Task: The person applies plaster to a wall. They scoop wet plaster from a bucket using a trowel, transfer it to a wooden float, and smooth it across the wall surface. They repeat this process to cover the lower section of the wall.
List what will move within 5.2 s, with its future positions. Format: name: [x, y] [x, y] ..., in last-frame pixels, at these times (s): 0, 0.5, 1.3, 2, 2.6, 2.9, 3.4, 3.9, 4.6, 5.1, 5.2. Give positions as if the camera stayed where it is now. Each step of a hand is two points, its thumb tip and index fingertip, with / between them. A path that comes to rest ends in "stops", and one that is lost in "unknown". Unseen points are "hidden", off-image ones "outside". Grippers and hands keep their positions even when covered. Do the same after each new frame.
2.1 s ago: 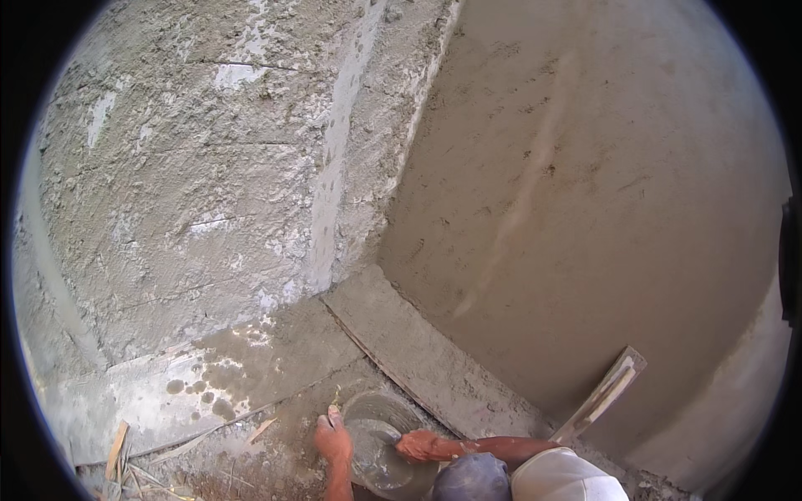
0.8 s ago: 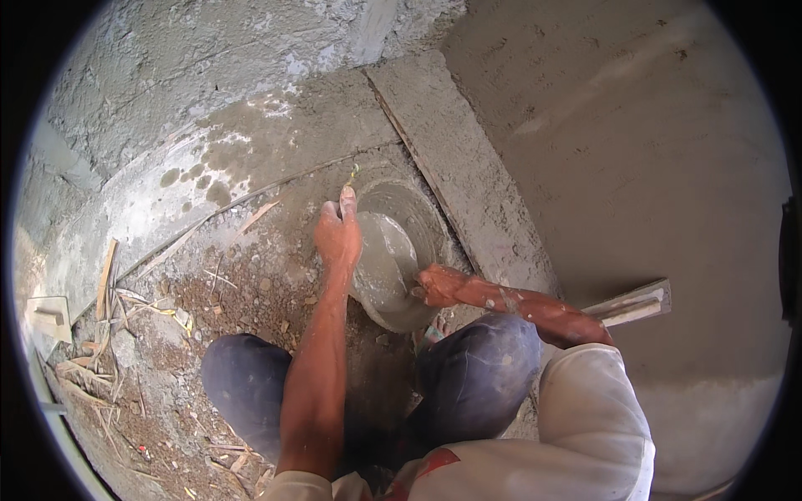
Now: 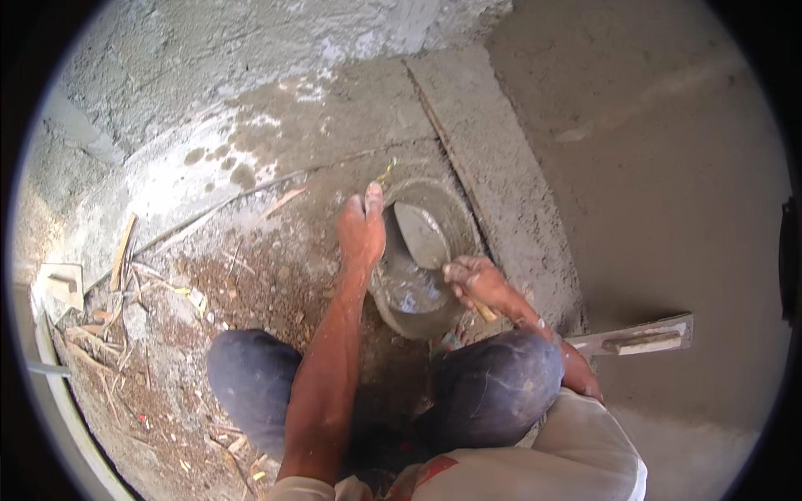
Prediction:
plaster bucket: [424, 258] [423, 259] [426, 259] [425, 260] [425, 262] [429, 263] [422, 262] [428, 256] [420, 263] [443, 250] [467, 250]
pointed trowel with wooden handle: [426, 240] [411, 279] [411, 280] [448, 266] [447, 300] [440, 316] [407, 298] [424, 278] [467, 261] [525, 296] [528, 281]
left hand: [374, 186]/[366, 210] [373, 186]/[369, 210] [381, 187]/[374, 208] [383, 193]/[368, 206] [392, 184]/[381, 210] [396, 183]/[381, 211] [384, 184]/[371, 212] [385, 181]/[376, 206] [374, 266]/[369, 263] [406, 280]/[404, 269] [430, 285]/[423, 269]
right hand: [448, 267]/[448, 281] [436, 305]/[439, 298] [453, 293]/[452, 285] [463, 275]/[469, 271] [457, 306]/[467, 295] [458, 317]/[463, 305] [439, 297]/[444, 285] [458, 298]/[464, 287] [489, 309]/[493, 303] [560, 345]/[563, 334] [565, 330]/[566, 318]

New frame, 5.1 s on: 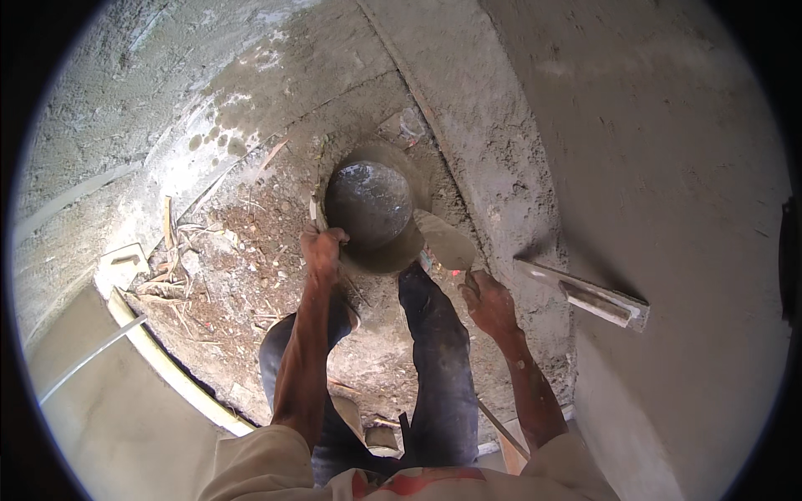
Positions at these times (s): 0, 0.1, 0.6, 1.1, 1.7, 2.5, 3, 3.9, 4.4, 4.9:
plaster bucket: [372, 208] [373, 222] [375, 378] [183, 355] [148, 320] [144, 311] [143, 299] [48, 357] [84, 257] hidden
pointed trowel with wooden handle: [446, 242] [437, 237] [347, 313] [129, 451] hidden [66, 390] hidden [105, 324] hidden outside
left hand: [342, 235]/[339, 228] [341, 252]/[335, 243] [294, 412]/[273, 389] [154, 402]/[141, 386] [132, 381]/[126, 369] [116, 399]/[104, 386] [123, 383]/[110, 365] [56, 383]/[46, 354] [82, 352]/[72, 341] unknown
right hand: [466, 289]/[474, 280] [461, 283]/[467, 273] [391, 367]/[408, 349] outside unknown

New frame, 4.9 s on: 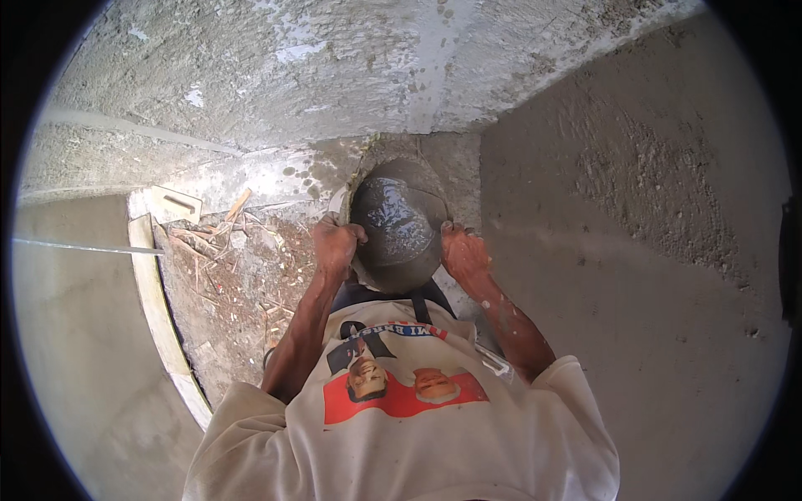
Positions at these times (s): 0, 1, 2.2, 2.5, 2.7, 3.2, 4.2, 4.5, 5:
plaster bucket: [395, 225] [372, 206] [337, 208] [371, 203] [382, 202] [367, 199] [384, 195] [362, 199] [345, 206]
pointed trowel with wooden handle: [432, 204] [528, 120] [656, 80] [419, 193] [382, 227] [455, 132] [383, 222] [387, 204] [680, 192]
left hand: [360, 233]/[354, 222] [334, 222]/[335, 219] [300, 225]/[295, 221] [336, 211]/[332, 199] [348, 208]/[346, 190] [325, 215]/[319, 207] [348, 200]/[347, 184] [315, 210]/[307, 198] [305, 216]/[302, 208]
right hand: [445, 244]/[449, 232] [541, 183]/[545, 177] [651, 143]/[642, 157] [445, 230]/[452, 220] [409, 237]/[419, 232] [513, 174]/[511, 187] [402, 259]/[412, 257] [422, 245]/[428, 241] [649, 261]/[644, 261]

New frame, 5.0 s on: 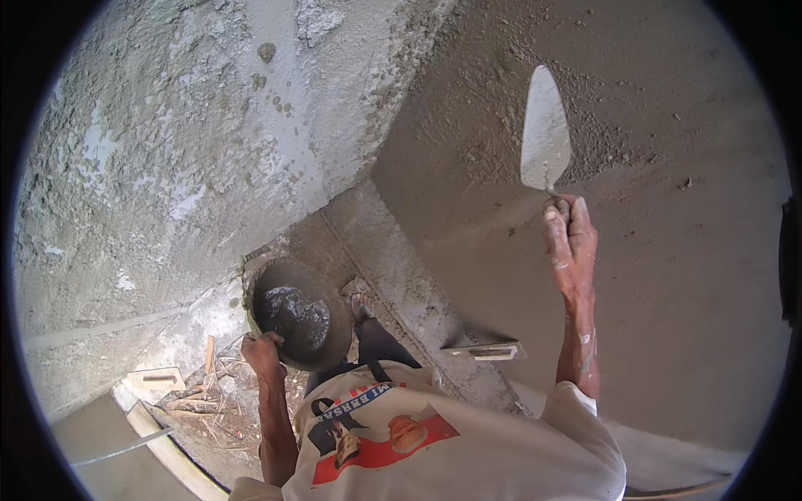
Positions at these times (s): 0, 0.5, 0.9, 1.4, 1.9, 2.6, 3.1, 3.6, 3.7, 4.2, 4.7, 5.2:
plaster bucket: [298, 313] [334, 293] [316, 302] [320, 318] [346, 295] [315, 311] [327, 313] [334, 293] [331, 294] [292, 310] [294, 328] [336, 289]
pointed trowel with wooden handle: [545, 135] [340, 307] [334, 316] [489, 209] [353, 309] [382, 279] [375, 257] [344, 318] [337, 326] [310, 328] [479, 137] [353, 291]
left hand: [273, 339]/[267, 334] [303, 301]/[295, 290] [284, 323]/[276, 313] [292, 333]/[286, 326] [319, 296]/[310, 286] [291, 341]/[279, 335] [299, 329]/[287, 321] [307, 293]/[296, 288] [304, 297]/[293, 290] [266, 332]/[257, 331] [274, 359]/[263, 354] [304, 292]/[292, 283]
right hand: [551, 208]/[549, 208] [375, 326]/[375, 316] [376, 334]/[379, 330] [507, 266]/[510, 261] [390, 320]/[389, 310] [409, 282]/[409, 290] [418, 290]/[417, 275] [383, 328]/[384, 318] [372, 335]/[373, 323] [353, 330]/[353, 316] [487, 191]/[487, 190] [379, 315]/[381, 314]

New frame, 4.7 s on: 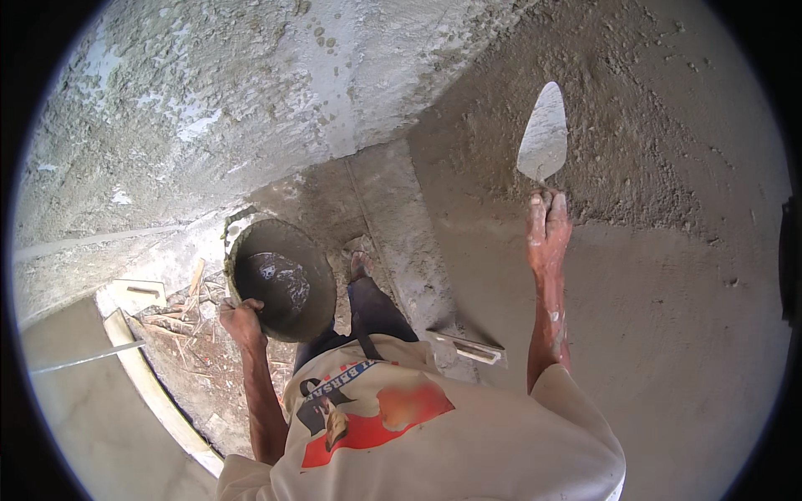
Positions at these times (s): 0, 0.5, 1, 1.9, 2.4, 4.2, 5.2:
plaster bucket: [282, 279] [336, 256] [313, 253] [296, 277] [337, 264] [347, 297] [263, 304]
pointed trowel with wooden handle: [544, 138] [354, 257] [306, 276] [410, 189] [326, 282] [389, 272] [338, 261]
left hand: [254, 308]/[243, 300] [300, 250]/[289, 237] [270, 241]/[256, 242] [266, 299]/[258, 291] [301, 250]/[293, 236] [311, 300]/[302, 291] [250, 332]/[236, 322]
right hand: [533, 199]/[532, 197] [375, 290]/[378, 289] [333, 303]/[344, 291] [433, 249]/[439, 233] [361, 315]/[361, 298] [402, 312]/[406, 300] [375, 276]/[377, 284]

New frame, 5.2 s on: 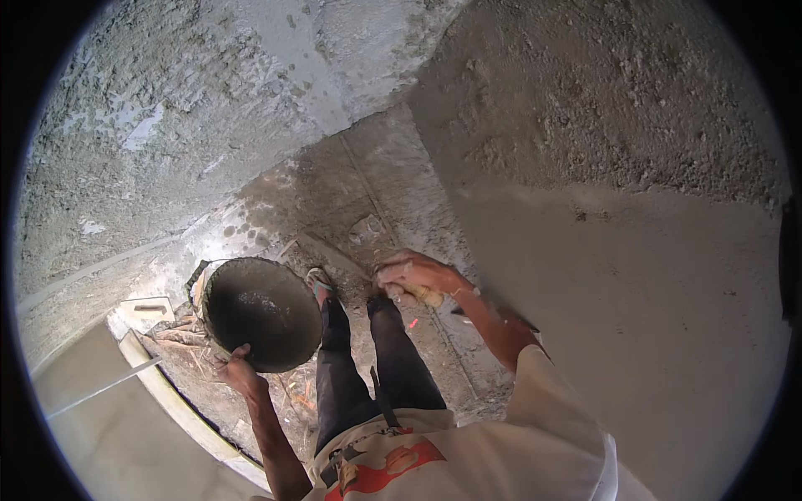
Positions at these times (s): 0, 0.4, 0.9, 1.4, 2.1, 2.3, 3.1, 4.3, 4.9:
plaster bucket: [259, 314] [291, 309] [315, 280] [282, 290] [251, 298] [268, 300] [301, 247] [263, 292] [320, 251]
pointed trowel with wooden handle: [338, 257] [440, 231] [314, 302] [280, 302] [293, 261] [476, 114] [317, 264] [328, 214] [341, 235]
left hand: [247, 349]/[231, 339] [263, 337]/[249, 334] [267, 279]/[240, 275] [238, 275]/[211, 279] [239, 335]/[226, 330] [252, 337]/[240, 333] [258, 252]/[227, 250] [254, 332]/[242, 328] [303, 279]/[290, 276]
right hand: [385, 271]/[389, 280] [457, 292]/[465, 279] [371, 336]/[365, 315] [314, 340]/[320, 322] [338, 274]/[341, 280] [460, 163]/[460, 171] [366, 307]/[365, 291] [373, 221]/[376, 229] [361, 267]/[364, 255]

